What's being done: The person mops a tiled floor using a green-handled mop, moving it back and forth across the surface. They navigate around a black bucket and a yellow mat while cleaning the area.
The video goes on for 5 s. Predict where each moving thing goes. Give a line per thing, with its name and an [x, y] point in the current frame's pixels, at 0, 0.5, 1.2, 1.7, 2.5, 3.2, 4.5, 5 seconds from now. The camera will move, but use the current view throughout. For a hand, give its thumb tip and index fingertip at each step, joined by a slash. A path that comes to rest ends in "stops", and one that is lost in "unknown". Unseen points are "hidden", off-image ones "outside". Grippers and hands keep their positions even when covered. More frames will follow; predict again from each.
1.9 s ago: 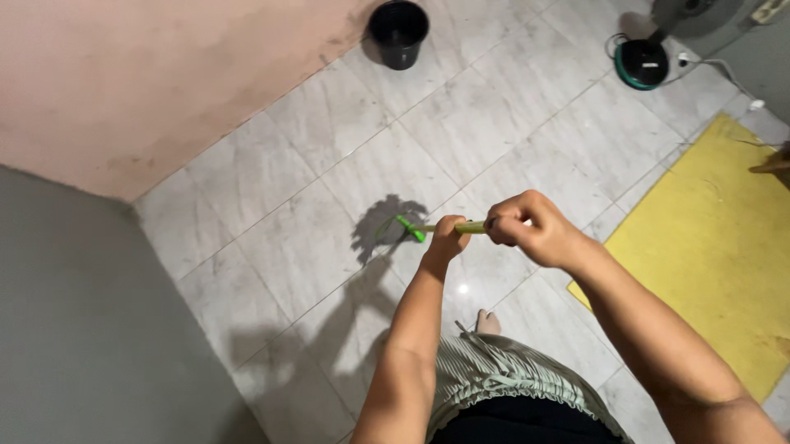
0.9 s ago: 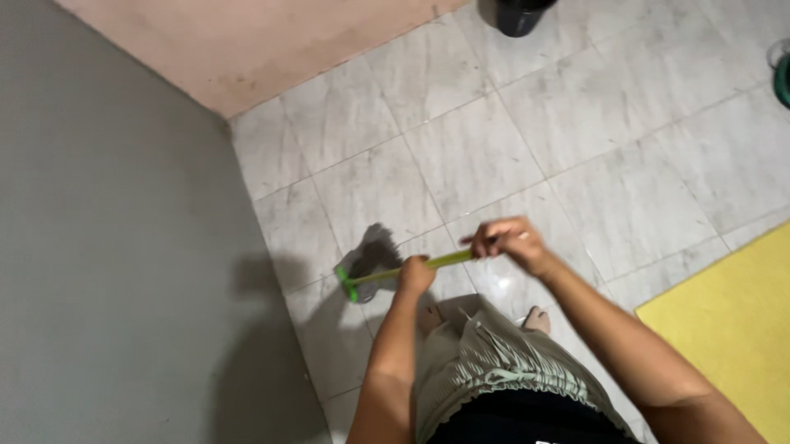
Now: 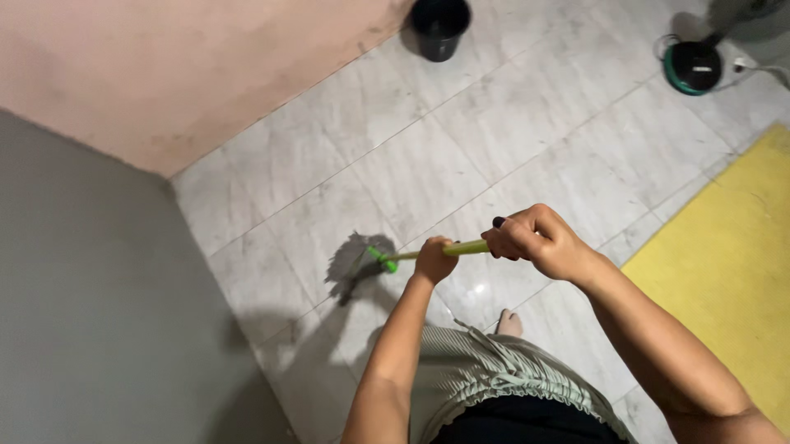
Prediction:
green-handled mop: [411, 255] [525, 177] [383, 280] [295, 354] [430, 210] [428, 233] [357, 291] [448, 206]
left hand: [456, 246]/[452, 253] [549, 199]/[538, 201] [433, 257]/[429, 260] [344, 330]/[342, 333] [470, 217]/[457, 226] [475, 227]/[473, 229] [402, 272]/[400, 278] [487, 215]/[472, 223]
right hand: [507, 225]/[525, 255] [553, 219]/[571, 229] [466, 225]/[469, 244] [373, 303]/[395, 317] [498, 205]/[513, 235] [520, 195]/[540, 216] [441, 249]/[462, 268] [509, 226]/[524, 248]

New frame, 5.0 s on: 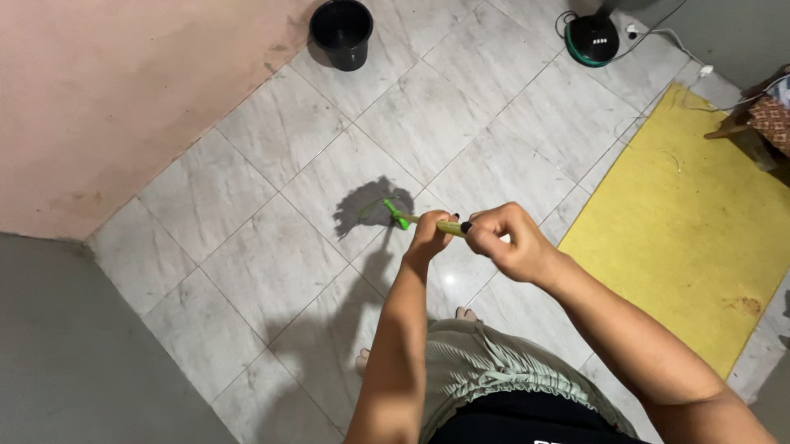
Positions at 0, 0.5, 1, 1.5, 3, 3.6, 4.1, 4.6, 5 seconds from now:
green-handled mop: [412, 220] [406, 250] [323, 377] [308, 422] [387, 302] outside [353, 381] [448, 203] [473, 209]
left hand: [456, 219]/[442, 230] [453, 231]/[451, 235] [369, 326]/[369, 329] [355, 371]/[353, 374] [427, 269]/[426, 274] [351, 386]/[352, 390] [391, 332]/[393, 340] [481, 200]/[473, 214] [510, 200]/[503, 208]
right hand: [475, 233]/[495, 253] [490, 209]/[510, 227] [375, 300]/[391, 308] [363, 336]/[390, 351] [456, 269]/[455, 282] [344, 390]/[366, 389] [406, 303]/[430, 311] [499, 212]/[517, 216] [548, 197]/[559, 205]

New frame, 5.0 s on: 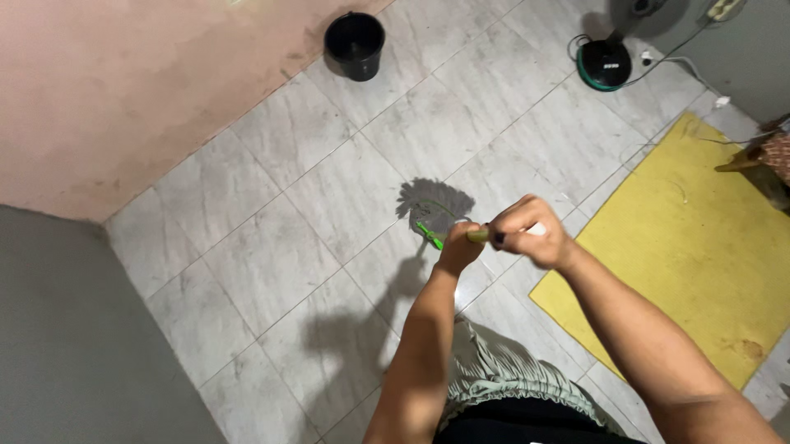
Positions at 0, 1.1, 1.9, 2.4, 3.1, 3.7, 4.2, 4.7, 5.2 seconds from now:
green-handled mop: [439, 239] outside [411, 295] [456, 297] outside outside [396, 355] [454, 300] [362, 421]
left hand: [485, 230]/[479, 237] [317, 430]/[317, 432] [454, 271]/[444, 287] [495, 272]/[486, 284] [368, 413]/[363, 407] [348, 436]/[343, 443] [436, 320]/[430, 332] [493, 283]/[483, 288] [416, 358]/[414, 359]
right hand: [503, 239]/[516, 247] outside [497, 314]/[521, 325] [538, 333]/[562, 332] outside outside [497, 412]/[519, 410] [523, 346]/[545, 343] [447, 437]/[464, 429]

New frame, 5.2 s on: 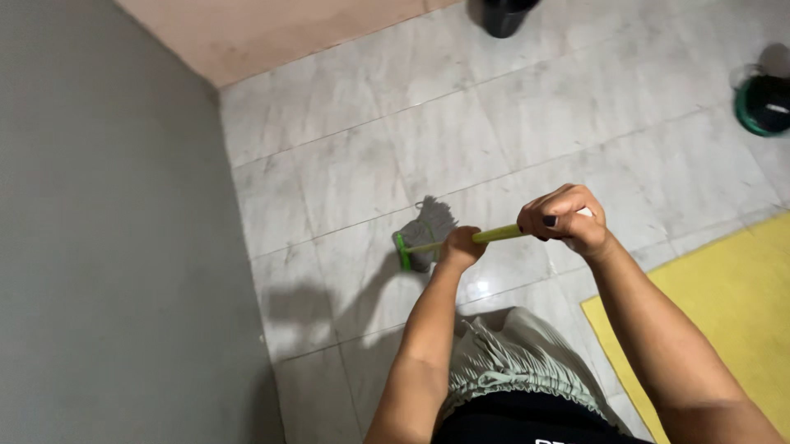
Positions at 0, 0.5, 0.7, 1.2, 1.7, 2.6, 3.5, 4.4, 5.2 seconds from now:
green-handled mop: [436, 245] [301, 316] [311, 317] [413, 245] [554, 180] [360, 296] [417, 254] [517, 226] [295, 343]
left hand: [486, 236]/[482, 239] [349, 307]/[347, 305] [358, 301]/[356, 303] [456, 242]/[452, 251] [580, 209]/[563, 213] [417, 298]/[395, 290] [456, 251]/[454, 255] [550, 232]/[545, 237] [346, 325]/[338, 324]
right hand: [556, 227]/[568, 234] [375, 329]/[388, 331] [389, 308]/[403, 314] [506, 253]/[526, 264] [607, 226]/[640, 230] [445, 289]/[451, 303] [515, 253]/[531, 271] [603, 242]/[620, 252] [369, 348]/[388, 363]

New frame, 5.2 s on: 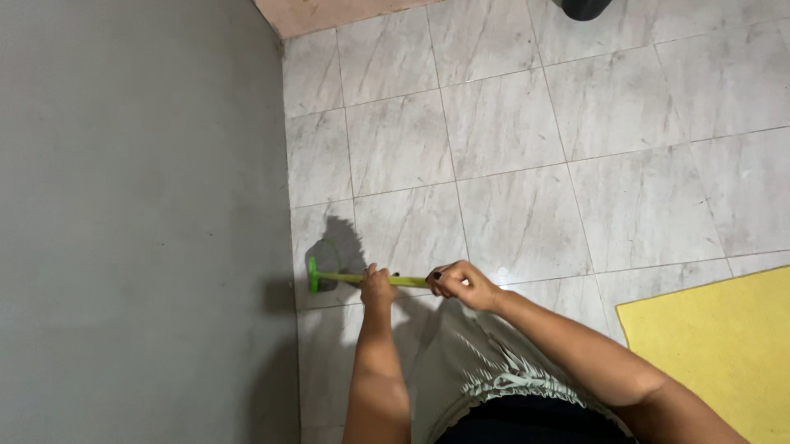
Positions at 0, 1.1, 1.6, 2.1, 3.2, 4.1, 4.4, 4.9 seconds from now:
green-handled mop: [354, 277] [615, 145] [609, 154] [455, 222] [567, 156] [540, 200] [442, 250] [430, 282]
left hand: [398, 276]/[389, 274] [627, 174]/[625, 179] [644, 175]/[623, 188] [488, 221]/[481, 226] [589, 175]/[578, 184] [572, 211]/[566, 216] [475, 251]/[469, 256] [461, 276]/[460, 279]
right hand: [439, 276]/[455, 295] [715, 174]/[731, 194] [761, 148]/[767, 167] [566, 189]/[579, 209] [697, 163]/[713, 181] [696, 186]/[704, 197] [555, 246]/[567, 255] [540, 272]/[546, 289]

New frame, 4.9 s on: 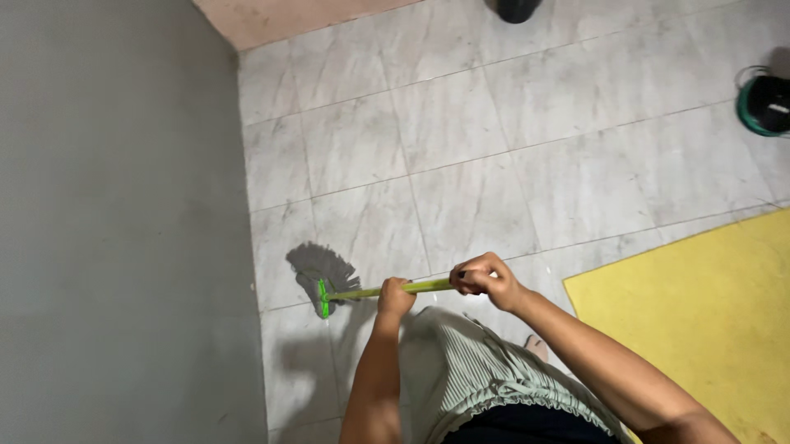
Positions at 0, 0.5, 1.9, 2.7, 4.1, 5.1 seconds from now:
green-handled mop: [372, 292] [531, 216] [360, 331] [502, 257] [410, 356] [480, 332]
left hand: [411, 284]/[411, 287] [558, 227]/[555, 232] [395, 316]/[392, 321] [527, 261]/[526, 265] [451, 338]/[448, 339] [512, 329]/[511, 331]
right hand: [469, 275]/[477, 292] [672, 234]/[686, 251] [449, 351]/[456, 355] [637, 299]/[649, 312] [527, 378]/[522, 382] [614, 428]/[629, 440]

